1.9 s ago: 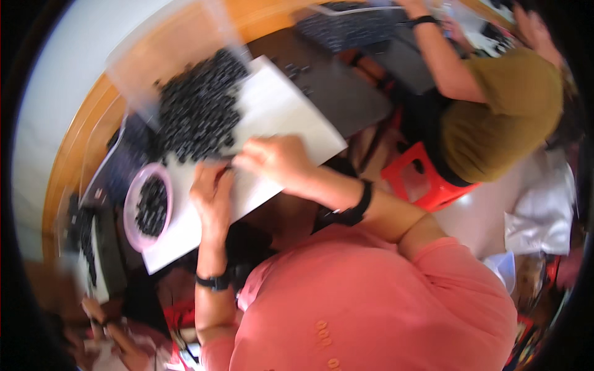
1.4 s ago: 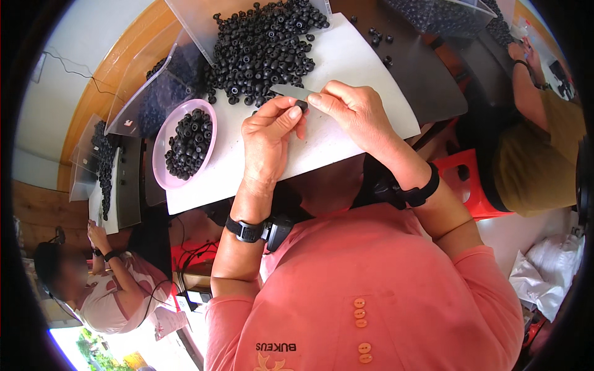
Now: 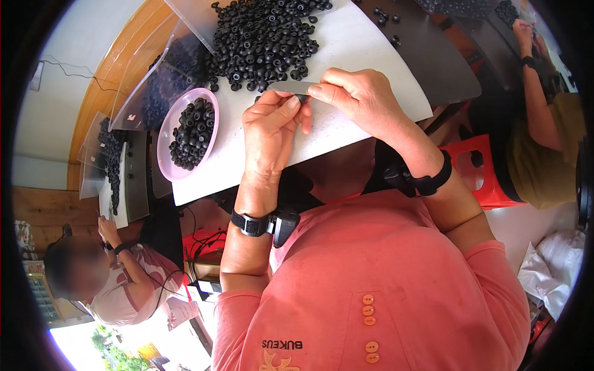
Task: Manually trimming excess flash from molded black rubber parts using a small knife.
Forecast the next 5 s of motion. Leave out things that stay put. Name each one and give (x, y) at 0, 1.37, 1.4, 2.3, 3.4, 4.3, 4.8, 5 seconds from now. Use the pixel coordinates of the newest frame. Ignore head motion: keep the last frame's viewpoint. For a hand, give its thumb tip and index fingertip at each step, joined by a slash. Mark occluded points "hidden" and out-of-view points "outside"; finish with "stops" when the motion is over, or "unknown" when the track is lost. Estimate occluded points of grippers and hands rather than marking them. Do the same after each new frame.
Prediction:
small metal knife: (295, 87) (304, 85) (306, 80) (318, 60) (298, 81) (297, 85) stops
small black rubber part: hidden hidden hidden (280, 91) (305, 96) stops
left hand: (293, 97)/(299, 92) (290, 96)/(295, 81) (283, 97)/(288, 82) (276, 102)/(277, 89) (300, 99)/(303, 91) (302, 99)/(306, 85) (304, 98)/(310, 80) (305, 98)/(312, 81)
right hand: (313, 92)/(338, 100) (323, 87)/(340, 97) (324, 85)/(341, 96) (338, 72)/(341, 85) (316, 85)/(335, 96) (315, 89)/(338, 99) stops

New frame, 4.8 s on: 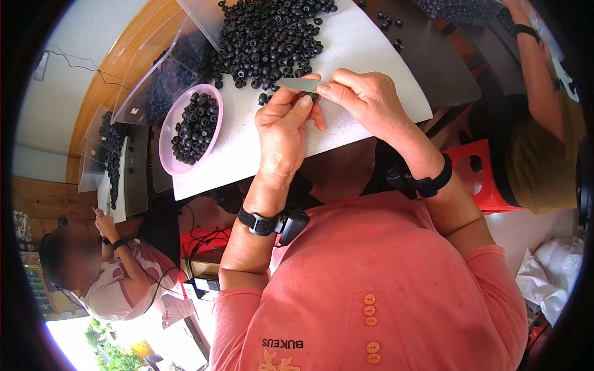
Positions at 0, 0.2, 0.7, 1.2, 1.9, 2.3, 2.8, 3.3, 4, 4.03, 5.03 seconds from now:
small metal knife: (303, 84) (304, 85) (308, 76) (306, 79) (307, 80) (307, 80) (306, 80) (310, 80) (336, 70) (336, 70) (306, 83)
small black rubber part: (263, 98) (263, 98) (263, 98) (263, 98) (263, 98) (263, 98) (263, 98) (263, 98) (265, 100) (265, 102) (310, 100)
left hand: (308, 97)/(315, 79) (310, 97)/(317, 80) (309, 93)/(316, 79) (312, 97)/(318, 80) (314, 95)/(322, 78) (315, 96)/(322, 80) (316, 95)/(322, 77) (314, 90)/(321, 76) (263, 108)/(263, 98) (266, 108)/(266, 97) (310, 106)/(311, 98)
right hand: (321, 88)/(344, 99) (322, 88)/(346, 101) (330, 81)/(338, 94) (326, 83)/(341, 95) (327, 84)/(341, 96) (327, 84)/(340, 94) (326, 84)/(339, 95) (329, 84)/(342, 96) (354, 76)/(355, 93) (353, 77)/(354, 93) (327, 87)/(344, 98)

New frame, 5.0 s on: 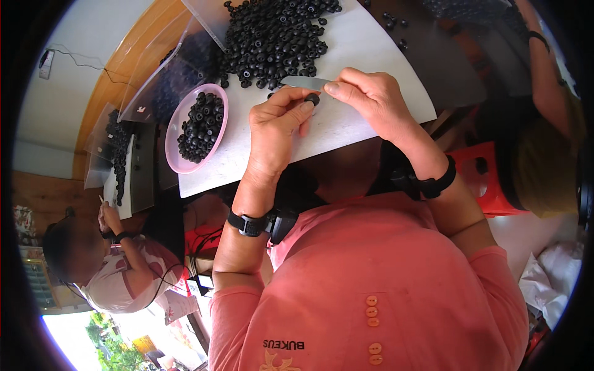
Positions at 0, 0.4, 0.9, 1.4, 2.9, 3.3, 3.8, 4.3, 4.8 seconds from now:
small metal knife: (308, 83) (307, 85) (308, 86) (307, 87) (308, 92) (342, 76) (331, 78) (320, 77) (308, 78)
small black rubber part: (312, 99) (317, 98) (319, 98) (318, 100) (318, 101) (219, 98) hidden hidden hidden
small black rubber part: (271, 96) (271, 96) (271, 96) (271, 96) (271, 96) (271, 96) (268, 97) (271, 91) (308, 95)
left hand: (312, 105)/(313, 98) (313, 101)/(314, 95) (315, 100)/(317, 96) (314, 101)/(319, 83) (317, 98)/(322, 82) (221, 104)/(220, 89) (265, 104)/(263, 96) (271, 95)/(270, 86) (302, 95)/(308, 86)
right hand: (329, 86)/(346, 97) (326, 88)/(347, 99) (327, 88)/(348, 100) (327, 90)/(352, 103) (330, 92)/(350, 103) (357, 79)/(358, 95) (347, 83)/(349, 95) (340, 84)/(347, 96) (328, 84)/(341, 94)

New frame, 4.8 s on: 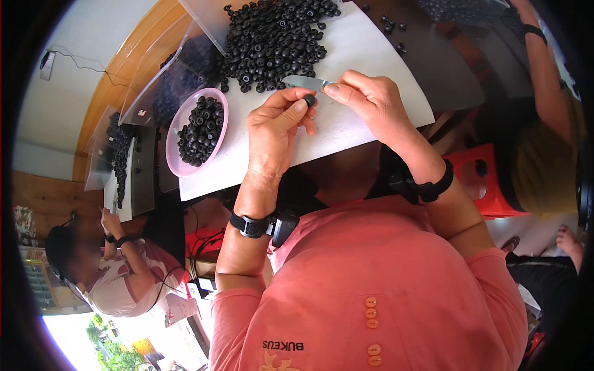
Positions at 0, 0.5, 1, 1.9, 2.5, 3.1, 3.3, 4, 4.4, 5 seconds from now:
small black rubber part: (309, 100) (316, 101) (319, 102) (321, 101) (322, 102) stops
left hand: (303, 100)/(309, 91) (311, 101)/(316, 97) (313, 102)/(318, 98) (317, 105)/(319, 95) (322, 103)/(325, 82) (321, 102)/(326, 82) (322, 102)/(327, 83) (323, 104)/(326, 82) (323, 105)/(330, 87) (324, 103)/(332, 84)

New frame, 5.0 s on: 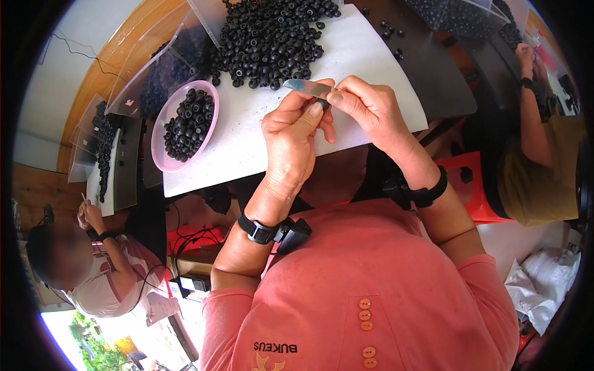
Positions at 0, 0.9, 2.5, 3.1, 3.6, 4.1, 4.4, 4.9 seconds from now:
small metal knife: (312, 88) (315, 84) (313, 84) (310, 95) (324, 77) (317, 84) (311, 79) (303, 97)
small black rubber part: (322, 104) (325, 103) (327, 102) (324, 101) (324, 97) (315, 98) (310, 95) (309, 93)
left hand: (320, 103)/(329, 85) (320, 106)/(322, 95) (324, 100)/(333, 84) (322, 97)/(332, 84) (316, 98)/(326, 85) (308, 101)/(314, 87) (302, 98)/(308, 83) (303, 98)/(308, 82)
right hand: (331, 95)/(341, 101) (335, 92)/(344, 99) (335, 91)/(340, 99) (333, 97)/(334, 102) (346, 84)/(343, 98) (338, 90)/(342, 99) (334, 91)/(341, 84) (330, 109)/(327, 91)

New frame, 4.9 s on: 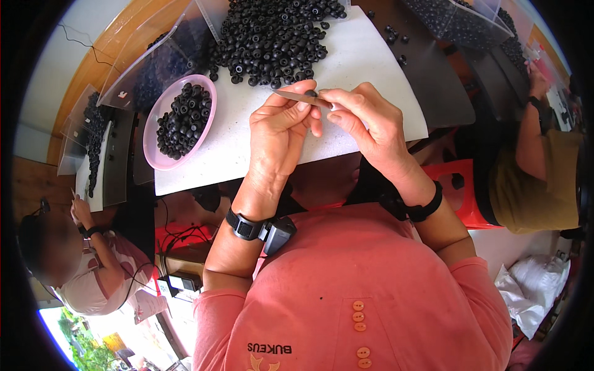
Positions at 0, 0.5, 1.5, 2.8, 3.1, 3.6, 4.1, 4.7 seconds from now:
small metal knife: (304, 98) (302, 101) (299, 103) (298, 101) (300, 97) (300, 95) (332, 85) (303, 101)
left hand: (304, 99)/(310, 83) (300, 98)/(311, 83) (300, 100)/(312, 87) (299, 101)/(310, 87) (302, 99)/(311, 88) (303, 99)/(311, 88) (308, 98)/(297, 70) (299, 99)/(307, 88)
right hand: (332, 112)/(331, 93) (326, 114)/(330, 96) (326, 113)/(329, 96) (322, 116)/(324, 94) (321, 115)/(324, 95) (321, 112)/(325, 97) (332, 100)/(332, 89) (322, 114)/(335, 102)

